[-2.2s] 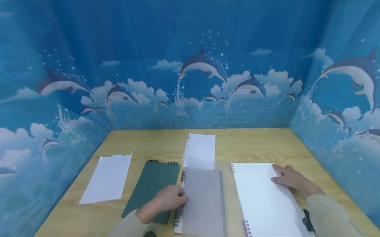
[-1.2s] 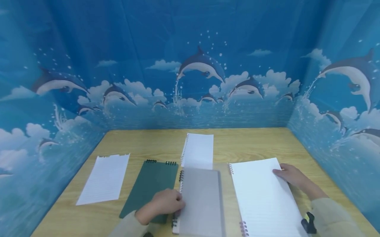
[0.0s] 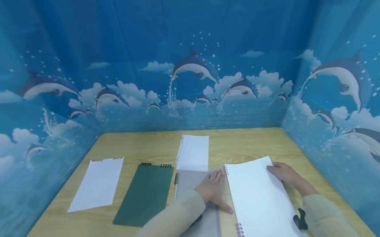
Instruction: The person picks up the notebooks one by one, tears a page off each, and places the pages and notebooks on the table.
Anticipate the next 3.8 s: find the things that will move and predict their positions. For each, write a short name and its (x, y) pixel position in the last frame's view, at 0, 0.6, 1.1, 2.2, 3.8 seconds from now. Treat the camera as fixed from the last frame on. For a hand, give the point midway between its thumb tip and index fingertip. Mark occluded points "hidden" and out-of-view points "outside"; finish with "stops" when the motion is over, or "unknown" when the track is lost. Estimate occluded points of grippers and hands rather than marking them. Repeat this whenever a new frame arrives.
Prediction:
right hand: (270, 165) (269, 170) (269, 175) (272, 176) (289, 202)

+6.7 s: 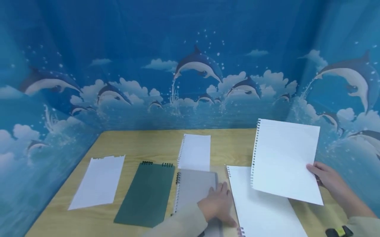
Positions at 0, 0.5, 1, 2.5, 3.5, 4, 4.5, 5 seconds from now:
large white lined page: hidden (265, 143) (253, 145) stops
large spiral notebook with translucent cover: (255, 206) (255, 206) (255, 206) (255, 206) (239, 206) (239, 205) (266, 206) (270, 204)
left hand: (234, 208) (233, 210) (234, 211) (215, 197) (183, 188) (197, 186) (241, 171) (252, 188)

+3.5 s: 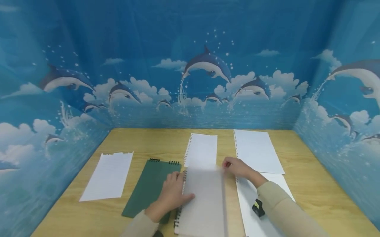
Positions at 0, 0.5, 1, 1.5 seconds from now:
large spiral notebook with translucent cover: (245, 205) (244, 203) (271, 205) (276, 205)
left hand: (189, 186) (203, 184) (247, 171) (259, 188)
right hand: (223, 169) (228, 164) (250, 156) (271, 163)

